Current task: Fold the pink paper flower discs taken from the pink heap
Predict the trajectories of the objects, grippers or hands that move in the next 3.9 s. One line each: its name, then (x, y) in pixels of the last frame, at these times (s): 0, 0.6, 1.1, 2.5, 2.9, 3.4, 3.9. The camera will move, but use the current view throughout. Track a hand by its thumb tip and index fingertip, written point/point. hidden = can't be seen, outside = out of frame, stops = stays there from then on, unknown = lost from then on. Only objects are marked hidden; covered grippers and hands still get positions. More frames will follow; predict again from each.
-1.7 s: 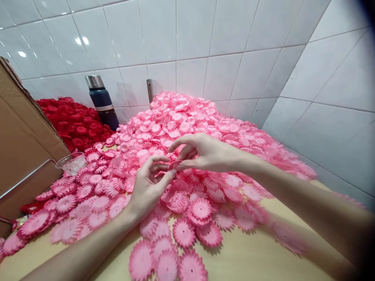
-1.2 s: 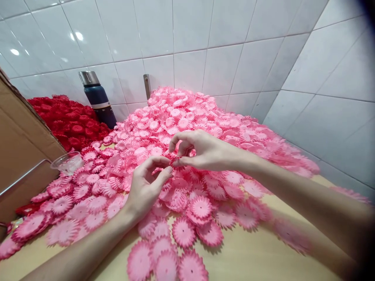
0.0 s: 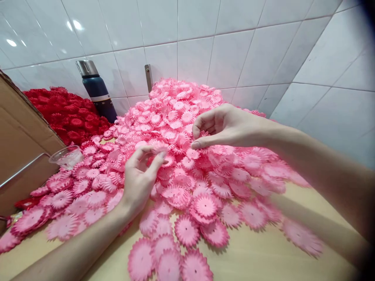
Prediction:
pink paper flower disc: (161, 151) (172, 156) (172, 153) (173, 157) (174, 157) (169, 160) (173, 155)
left hand: (165, 153)/(162, 154) (172, 158)/(174, 155) (174, 158)/(175, 157) (177, 162)/(178, 161) (178, 164)/(181, 167) (169, 162)/(165, 172) (177, 161)/(175, 160)
right hand: (193, 151)/(199, 144) (177, 162)/(175, 151) (169, 161)/(180, 153) (167, 160)/(182, 150) (173, 172)/(187, 157) (196, 132)/(199, 129) (174, 161)/(183, 148)

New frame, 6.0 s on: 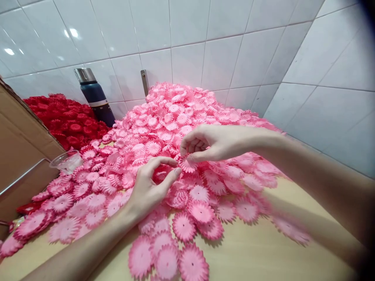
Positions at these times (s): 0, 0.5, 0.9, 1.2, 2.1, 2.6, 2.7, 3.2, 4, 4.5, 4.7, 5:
pink paper flower disc: (176, 166) (175, 161) (171, 160) (170, 158) (174, 163) (173, 164) (174, 164) (174, 163) (171, 159) (184, 174) (223, 228) (233, 264)
left hand: (180, 170)/(180, 166) (172, 162)/(175, 163) (176, 165)/(176, 164) (170, 160)/(171, 162) (175, 165)/(179, 167) (175, 167)/(178, 171) (175, 167)/(178, 171) (175, 167)/(178, 172) (171, 162)/(171, 173) (181, 184)/(184, 193) (209, 235)/(214, 235) (211, 245)/(211, 225)
right hand: (192, 162)/(190, 163) (180, 170)/(178, 162) (174, 162)/(173, 160) (172, 165)/(170, 156) (181, 174)/(174, 157) (181, 172)/(175, 161) (180, 172)/(175, 162) (182, 166)/(178, 161) (193, 151)/(193, 148) (213, 131)/(208, 129) (211, 131)/(210, 132) (199, 136)/(206, 140)

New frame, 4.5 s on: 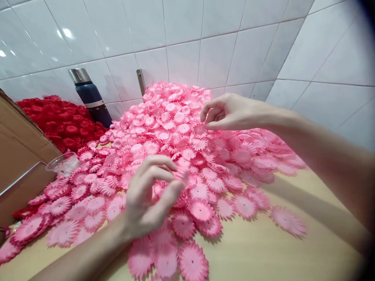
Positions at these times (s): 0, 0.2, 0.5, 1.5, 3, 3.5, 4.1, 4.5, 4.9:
pink paper flower disc: (181, 172) (221, 225) (231, 259) stops
pink paper flower disc: hidden hidden (196, 138) (166, 159) (169, 159) (168, 162) (167, 157) (165, 158) (168, 157)
left hand: (179, 183)/(181, 192) (208, 232)/(213, 232) (210, 242)/(210, 222) (174, 163)/(170, 157) (176, 163)/(171, 159) (180, 168)/(177, 163) (169, 163)/(170, 164) (166, 163)/(166, 163) (169, 160)/(168, 166)
right hand: (210, 128)/(205, 127) (208, 128)/(207, 130) (196, 134)/(203, 137) (164, 163)/(176, 149) (172, 163)/(178, 149) (166, 168)/(183, 149) (170, 162)/(184, 157) (172, 162)/(185, 152) (173, 159)/(184, 148)

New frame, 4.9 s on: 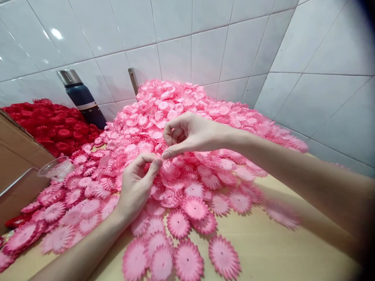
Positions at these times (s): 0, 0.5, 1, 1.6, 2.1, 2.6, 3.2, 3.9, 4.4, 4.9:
pink paper flower disc: (160, 157) (160, 159) (162, 158) (159, 160) (162, 158) (167, 159) (161, 152) (157, 157) (161, 160) (165, 167)
left hand: (161, 160)/(161, 166) (159, 160)/(159, 164) (164, 163)/(158, 159) (165, 162)/(158, 157) (165, 163)/(165, 158) (166, 162)/(168, 170) (162, 159)/(154, 145) (164, 161)/(162, 153) (168, 165)/(162, 165) (173, 172)/(165, 162)
right hand: (164, 159)/(175, 148) (174, 140)/(174, 132) (164, 156)/(174, 146) (174, 150)/(172, 148) (168, 152)/(167, 149) (163, 154)/(167, 151) (174, 134)/(180, 129) (194, 172)/(201, 174) (197, 192)/(196, 175) (212, 157)/(210, 156)

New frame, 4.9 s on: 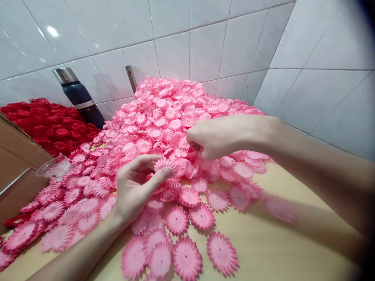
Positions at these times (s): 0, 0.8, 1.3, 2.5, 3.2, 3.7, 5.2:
pink paper flower disc: (163, 165) (160, 179) hidden hidden hidden hidden hidden
pink paper flower disc with dark edge: (189, 196) hidden hidden (163, 161) (158, 152) (160, 156) (176, 220)
left hand: (171, 170)/(164, 161) (159, 175)/(163, 200) (155, 170)/(162, 196) (170, 168)/(158, 146) (163, 162)/(162, 154) (166, 165)/(160, 147) (192, 246)/(172, 228)
right hand: (210, 155)/(208, 154) (202, 204)/(210, 198) (206, 242)/(201, 217) (164, 164)/(173, 161) (153, 147)/(170, 157) (153, 163)/(166, 167) (207, 209)/(215, 198)

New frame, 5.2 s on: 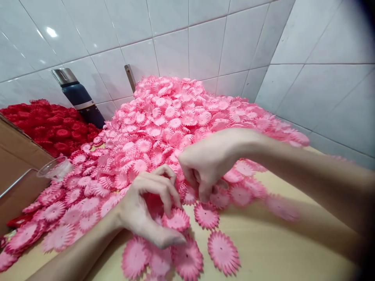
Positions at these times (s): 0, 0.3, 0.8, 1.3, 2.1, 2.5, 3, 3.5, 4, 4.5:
pink paper flower disc with dark edge: (206, 215) (208, 215) (160, 157) (154, 154) (154, 152) (158, 151) (152, 155) (159, 155) (157, 153) (158, 156)
left hand: (192, 245)/(172, 227) (181, 202)/(174, 210) (170, 168)/(160, 148) (164, 166)/(155, 150) (159, 157)/(152, 156) (157, 156)/(160, 157) (151, 153)/(153, 160) (159, 160)/(162, 160) (155, 154)/(156, 160) (155, 158)/(157, 161)
right hand: (208, 208)/(215, 196) (208, 205)/(213, 201) (165, 153)/(160, 159) (161, 159)/(160, 157) (162, 159)/(161, 153) (171, 149)/(167, 147) (150, 141)/(165, 146) (163, 161)/(173, 161) (165, 141)/(176, 142) (167, 152)/(171, 156)

